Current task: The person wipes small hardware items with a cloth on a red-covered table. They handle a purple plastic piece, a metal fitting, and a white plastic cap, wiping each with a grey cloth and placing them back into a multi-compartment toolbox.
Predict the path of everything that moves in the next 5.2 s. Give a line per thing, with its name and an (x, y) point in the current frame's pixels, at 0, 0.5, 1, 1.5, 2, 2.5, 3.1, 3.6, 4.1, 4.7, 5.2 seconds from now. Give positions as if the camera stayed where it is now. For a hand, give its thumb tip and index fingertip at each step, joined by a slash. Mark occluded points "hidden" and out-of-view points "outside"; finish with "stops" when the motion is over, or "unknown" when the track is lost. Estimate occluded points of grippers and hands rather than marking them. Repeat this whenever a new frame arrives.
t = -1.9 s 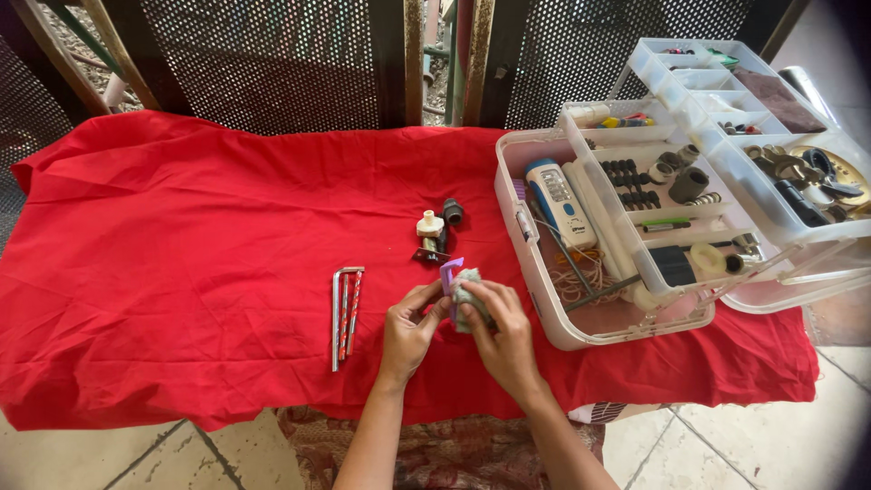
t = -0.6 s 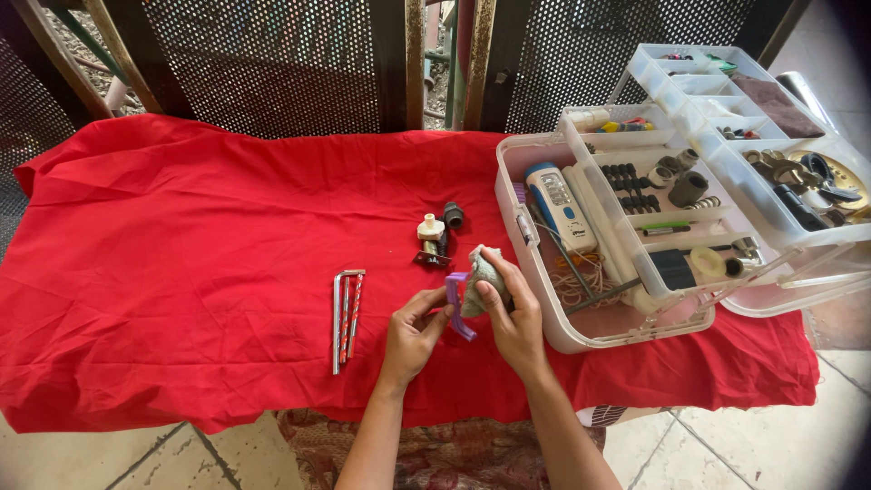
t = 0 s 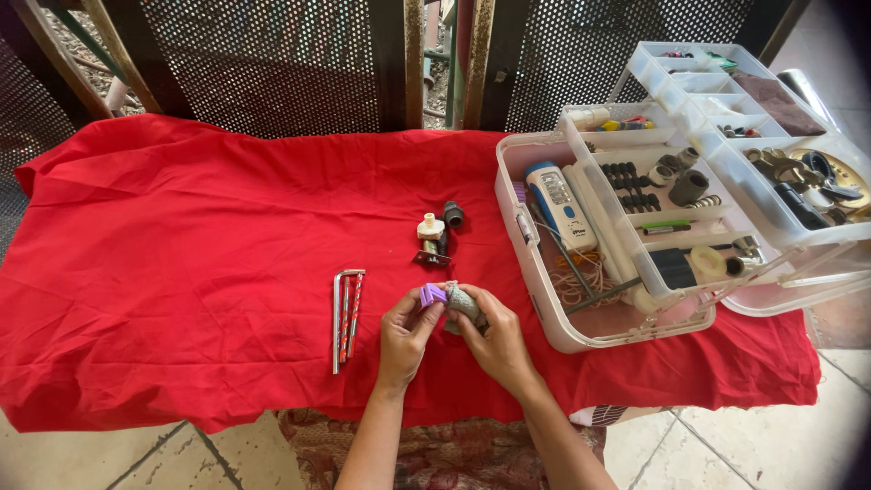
grey wiping cloth: (460, 305) (463, 311) (467, 312) (477, 300) (469, 301) (468, 304) (463, 307) (473, 313) (470, 316) (481, 308) (478, 304)
right hand: (454, 315)/(460, 284) (456, 319)/(452, 291) (456, 318)/(457, 292) (472, 304)/(474, 278) (466, 319)/(463, 293) (464, 323)/(461, 297) (460, 329)/(455, 304) (466, 328)/(467, 303) (457, 331)/(466, 299) (476, 318)/(478, 289) (474, 322)/(476, 296)

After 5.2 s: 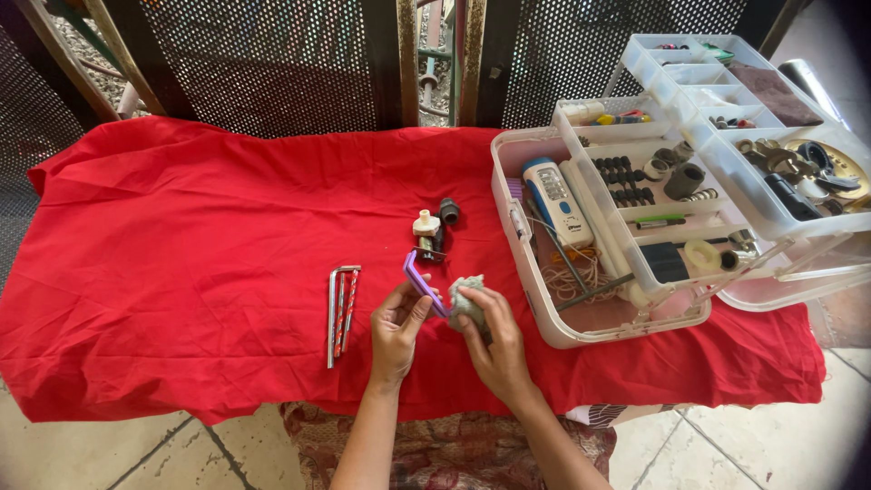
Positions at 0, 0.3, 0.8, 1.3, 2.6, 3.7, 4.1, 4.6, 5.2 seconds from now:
purple plastic handle piece: (423, 284) (425, 285) (429, 266) (447, 301) (434, 287) (435, 288) (442, 300) (425, 274) (433, 281)
grey wiping cloth: (467, 298) (468, 288) (447, 275) (468, 279) (460, 305) (464, 297) (456, 283) (451, 305) (453, 289)
left hand: (426, 298)/(428, 278) (431, 299)/(430, 276) (441, 309)/(441, 285) (448, 318)/(456, 301) (427, 300)/(424, 282) (433, 298)/(432, 281) (442, 308)/(442, 287) (428, 297)/(427, 280) (437, 305)/(438, 285)
right hand: (463, 316)/(465, 290) (463, 304)/(464, 280) (440, 298)/(438, 270) (461, 278)/(456, 255) (455, 319)/(456, 288) (459, 311)/(457, 278) (451, 299)/(454, 273) (443, 323)/(448, 295) (449, 305)/(450, 279)

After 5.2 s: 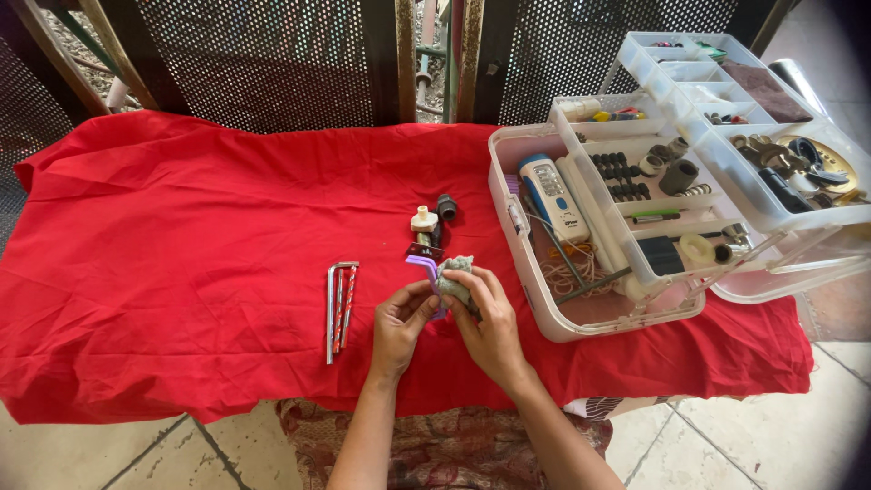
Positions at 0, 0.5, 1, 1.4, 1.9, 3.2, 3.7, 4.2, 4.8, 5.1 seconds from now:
purple plastic handle piece: (431, 275) (420, 280) (457, 271) (522, 202) (518, 172) (520, 193) stops
grey wiping cloth: (456, 278) (465, 280) (529, 256) (529, 256) (529, 256) (434, 258) (468, 285) (467, 280) (456, 287) (468, 300)
left hand: (435, 299)/(436, 279) (423, 297)/(425, 280) (460, 289)/(462, 269) (515, 245)/(520, 222) (501, 258)/(507, 243) (410, 275)/(411, 259) (446, 301)/(443, 284) (430, 297)/(427, 274) (441, 321)/(448, 300) (450, 317)/(437, 288)
right hand: (448, 298)/(449, 272) (454, 304)/(462, 270) (485, 309)/(483, 281) (540, 247)/(546, 225) (534, 190)/(532, 189) (430, 306)/(420, 272) (465, 280)/(465, 281) (478, 271)/(481, 283) (446, 322)/(445, 269) (461, 325)/(460, 295)

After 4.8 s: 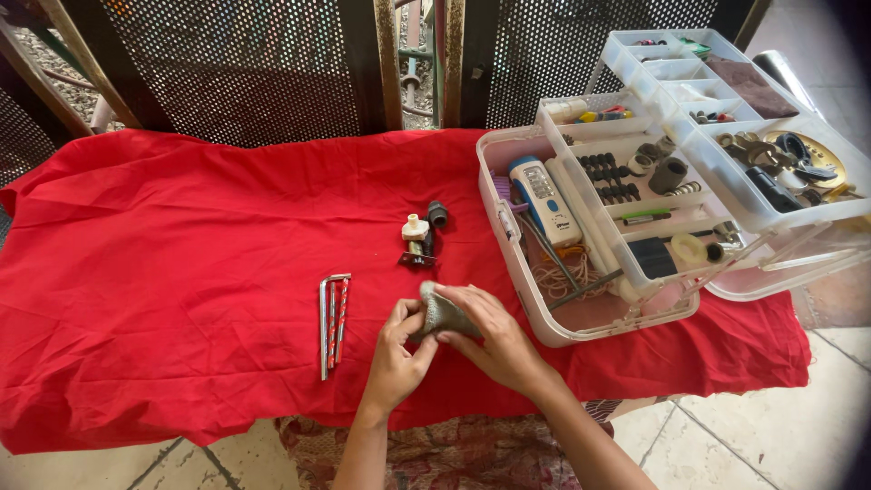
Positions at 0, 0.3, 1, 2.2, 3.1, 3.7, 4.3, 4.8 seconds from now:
grey wiping cloth: (442, 313) (456, 324) (459, 292) (432, 303) (456, 290) (446, 293) (437, 312) (435, 308)
metal latch fitting: (416, 253) (416, 253) (417, 253) (433, 282) (437, 290) (432, 290) stops
left hand: (435, 335)/(441, 313) (445, 331)/(430, 301) (409, 263)/(404, 255) (421, 298)/(421, 285) (420, 305)/(419, 294) stops
right hand: (440, 337)/(437, 284) (456, 338)/(454, 307) (448, 312)/(464, 295) (440, 319)/(430, 292) (458, 299)/(457, 276) (449, 305)/(441, 281) (443, 323)/(433, 302) (441, 321)/(431, 297)

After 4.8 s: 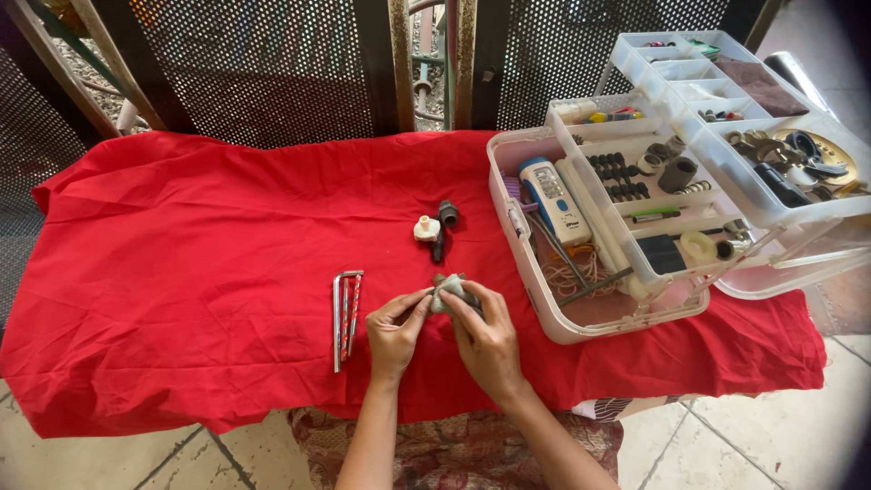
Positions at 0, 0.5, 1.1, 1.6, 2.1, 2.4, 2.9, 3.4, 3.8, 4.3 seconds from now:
grey wiping cloth: (453, 293) (478, 294) (464, 303) (447, 317) (468, 310) (465, 306) (467, 284) (456, 291) (456, 291) (457, 302)
metal latch fitting: (440, 283) (448, 287) (441, 282) (430, 291) (434, 298) stops
left hand: (427, 299)/(429, 287) (427, 298)/(427, 285) (433, 298)/(434, 289) (427, 306)/(428, 286) (431, 308)/(430, 287) (431, 308)/(428, 283) (445, 312)/(435, 285) stops
right hand: (454, 315)/(445, 290) (467, 300)/(469, 283) (456, 310)/(464, 293) (446, 327)/(444, 307) (470, 306)/(460, 292) (470, 307)/(459, 289) (479, 308)/(466, 283) (471, 317)/(450, 289) (467, 318)/(451, 290) (468, 325)/(454, 300)

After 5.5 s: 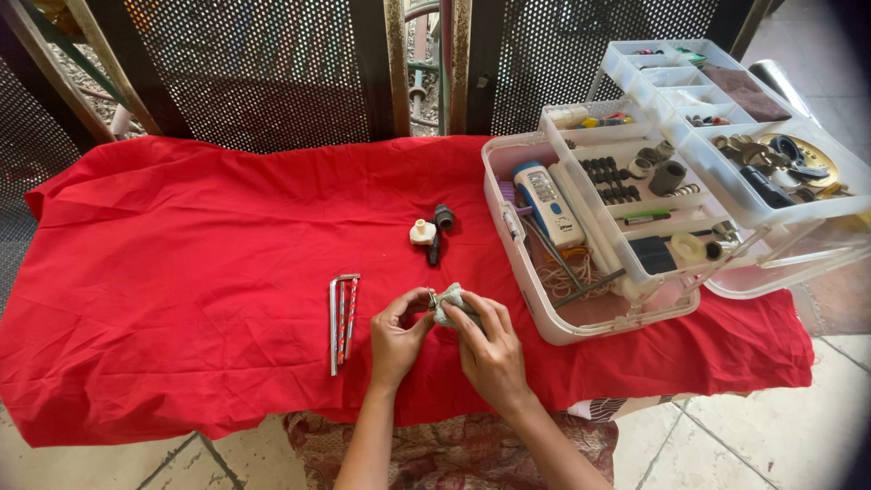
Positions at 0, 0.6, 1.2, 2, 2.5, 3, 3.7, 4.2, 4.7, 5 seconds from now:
grey wiping cloth: (452, 304) (470, 288) (465, 295) (468, 294) (458, 305) stops
right hand: (462, 328)/(447, 302) (478, 315)/(467, 287) (473, 321)/(464, 293) (477, 319)/(468, 290) (469, 329)/(457, 302) stops

